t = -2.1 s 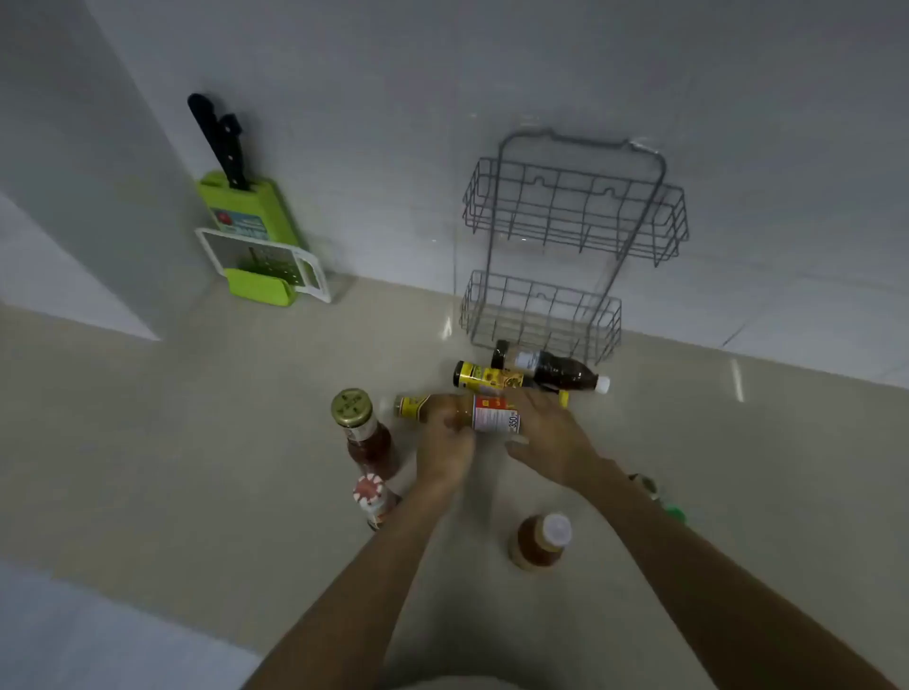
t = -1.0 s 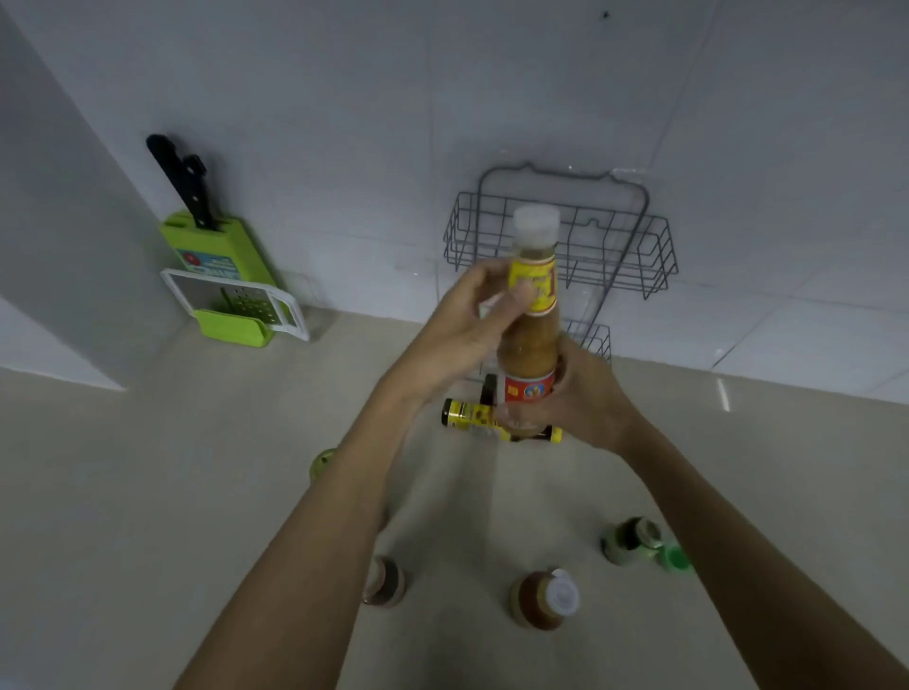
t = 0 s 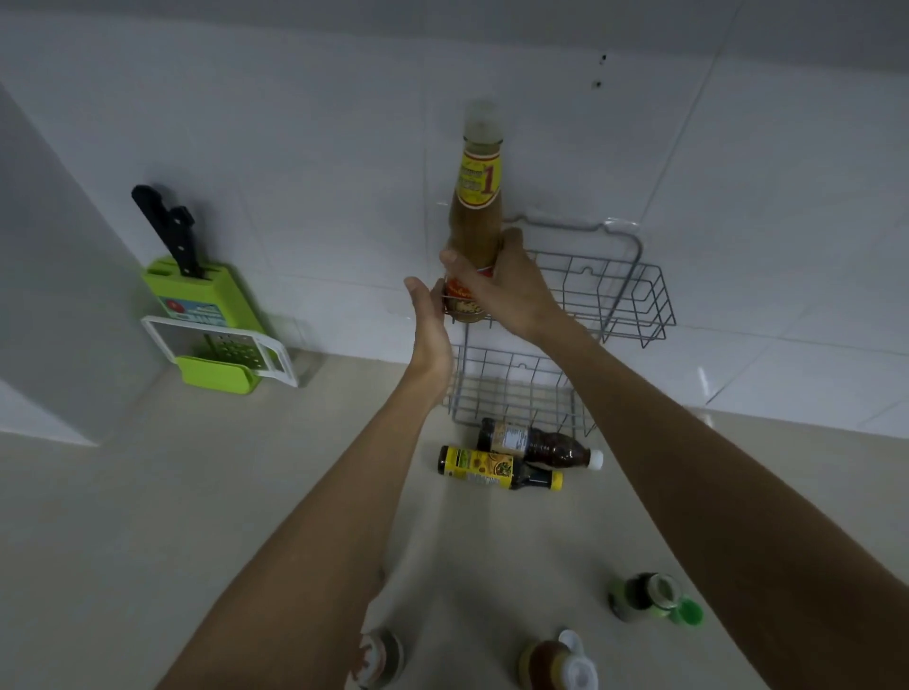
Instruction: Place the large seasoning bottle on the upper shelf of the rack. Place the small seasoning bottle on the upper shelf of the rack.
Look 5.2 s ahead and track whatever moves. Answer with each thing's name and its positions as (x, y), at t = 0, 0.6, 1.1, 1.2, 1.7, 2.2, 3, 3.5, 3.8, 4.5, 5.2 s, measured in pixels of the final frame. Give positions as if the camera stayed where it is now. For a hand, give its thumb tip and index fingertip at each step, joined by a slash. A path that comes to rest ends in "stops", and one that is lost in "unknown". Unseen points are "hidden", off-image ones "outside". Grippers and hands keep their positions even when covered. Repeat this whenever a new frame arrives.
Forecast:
large brown sauce bottle with yellow and red labels: (476, 216) (421, 201) stops
dark sauce bottle with white cap: (540, 445) (509, 422) (530, 397) (537, 391) (610, 322) (485, 188) (475, 236) stops
small dark seasoning bottle with yellow cap and label: (497, 468) (497, 468) (497, 468) (497, 468) (497, 468) (497, 468) (472, 454) (483, 444) (526, 423) (561, 199) (472, 375)
left hand: (406, 277)/(439, 274) (499, 459)/(491, 407) (490, 441)/(475, 387) (510, 451)/(499, 399) (495, 394)/(465, 305) (371, 189)/(416, 190) (447, 452)/(444, 409) (469, 478)/(456, 453) (483, 457)/(466, 418) (472, 272)/(373, 208) (333, 354)/(324, 317)
right hand: (437, 244)/(481, 234) (551, 412)/(554, 427) (567, 375)/(573, 358) (581, 357)/(584, 329) (567, 290)/(621, 255) (481, 225)/(478, 154) (501, 473)/(499, 440) (531, 437)/(499, 423) (544, 404)/(570, 372) (505, 214)/(545, 146) (477, 336)/(482, 294)

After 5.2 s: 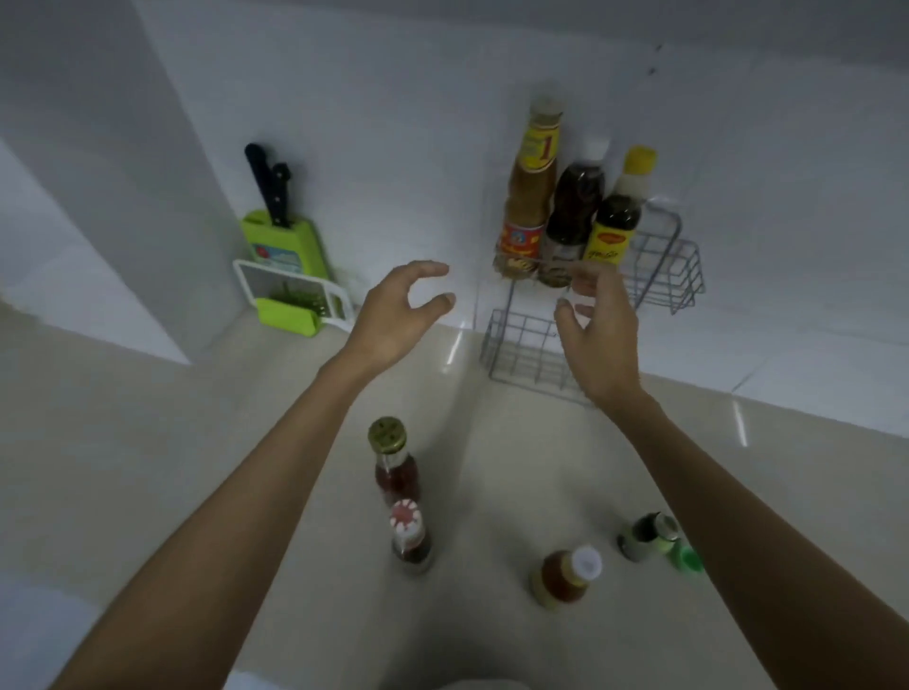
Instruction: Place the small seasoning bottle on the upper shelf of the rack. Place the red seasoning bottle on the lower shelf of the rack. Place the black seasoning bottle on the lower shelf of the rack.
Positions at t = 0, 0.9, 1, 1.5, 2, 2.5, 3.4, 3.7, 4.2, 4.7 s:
red sauce bottle with gold lid: (395, 465) (408, 405) (442, 358) (469, 338) (505, 337) (525, 320) (500, 324) stops
black sauce bottle with red and white cap: (411, 536) (411, 536) (411, 536) (411, 536) (411, 536) (411, 536) (411, 536) (398, 548) (441, 521) (456, 467)
left hand: (453, 295)/(448, 269) (442, 437)/(428, 399) (468, 391)/(439, 361) (471, 383)/(453, 348) (499, 407)/(491, 349) (486, 378)/(469, 335) (433, 408)/(447, 388) (388, 595)/(403, 520) (460, 554)/(458, 527) (477, 494)/(467, 476)
right hand: (565, 300)/(575, 268) (389, 340)/(420, 330) (466, 275)/(485, 282) (505, 279)/(516, 290) (490, 323)/(513, 301) (512, 334)/(525, 313) (494, 363)/(490, 348) (371, 535)/(403, 495) (453, 405)/(464, 437) (497, 384)/(512, 379)

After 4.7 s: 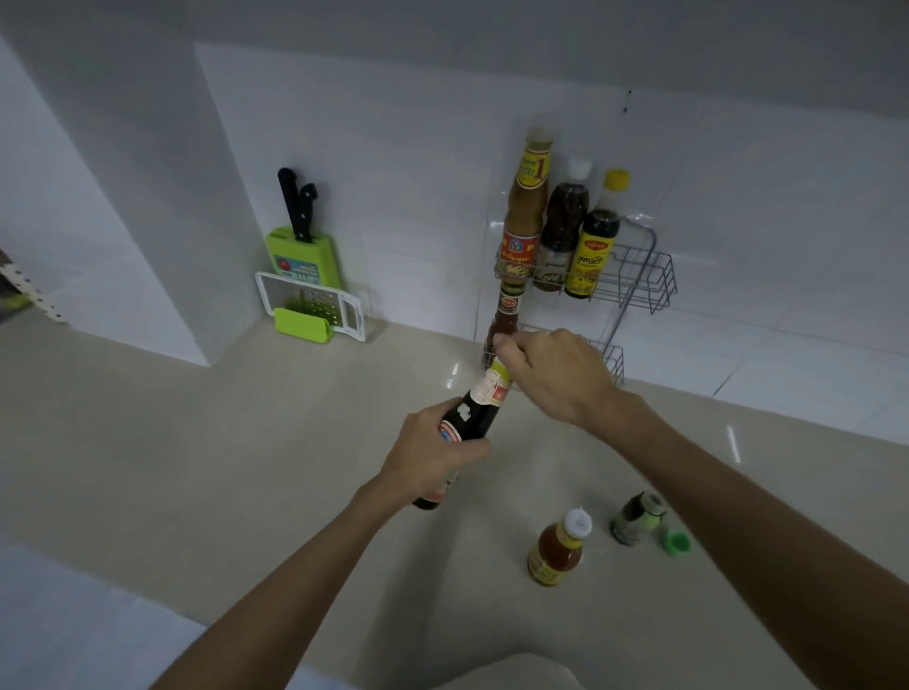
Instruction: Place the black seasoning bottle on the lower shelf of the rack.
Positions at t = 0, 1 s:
black sauce bottle with red and white cap: (467, 424) (512, 367)
left hand: (485, 449)/(476, 436) (504, 447)/(502, 410)
right hand: (502, 354)/(514, 351) (521, 282)/(529, 310)

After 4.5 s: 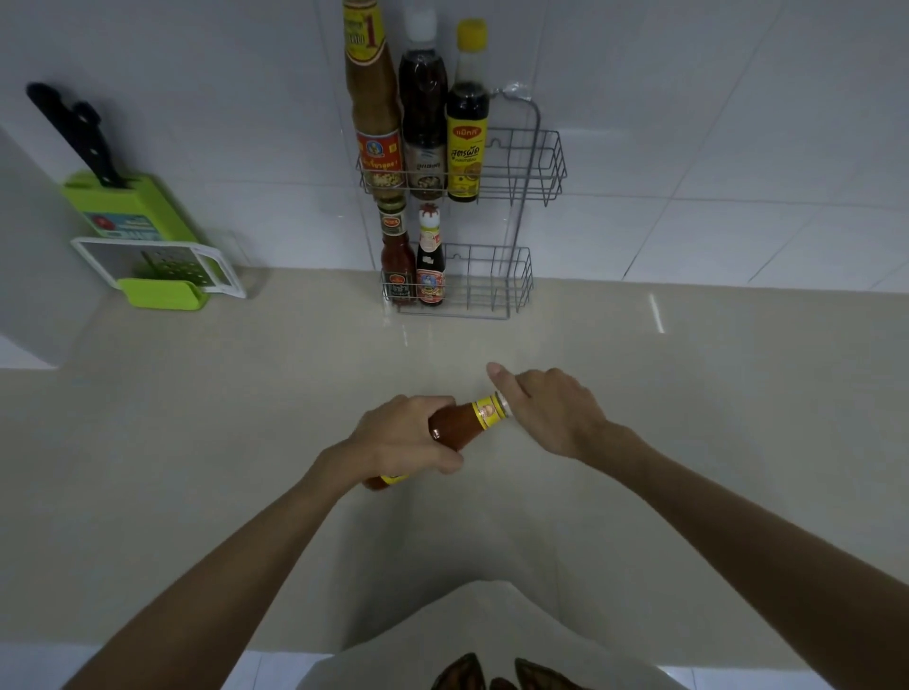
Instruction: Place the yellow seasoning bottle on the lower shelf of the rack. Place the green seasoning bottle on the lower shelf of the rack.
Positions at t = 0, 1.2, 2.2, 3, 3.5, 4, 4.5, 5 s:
orange sauce bottle with yellow label: (445, 431) (481, 266) (462, 262) stops
small dark bottle with green label: (554, 425) (554, 425) (554, 425) (547, 399) (546, 390) (538, 392) (543, 387) (529, 350)
green bottle cap: hidden hidden (594, 422) (586, 362) (594, 349) (583, 360) (590, 353) (576, 300)
white bottle cap: (506, 403) (512, 242) (465, 221) stops
left hand: (453, 466)/(451, 442) (429, 348)/(392, 289) (474, 375)/(458, 327) (551, 425)/(549, 415) (553, 421)/(556, 406) (543, 426)/(550, 407) (549, 419)/(553, 397) (526, 397)/(523, 345)
right hand: (497, 383)/(514, 399) (462, 267)/(485, 254) (605, 392)/(567, 373) (588, 372)/(583, 358) (570, 353)/(570, 345) (565, 357)/(581, 371) (570, 346)/(592, 360) (551, 300)/(556, 312)

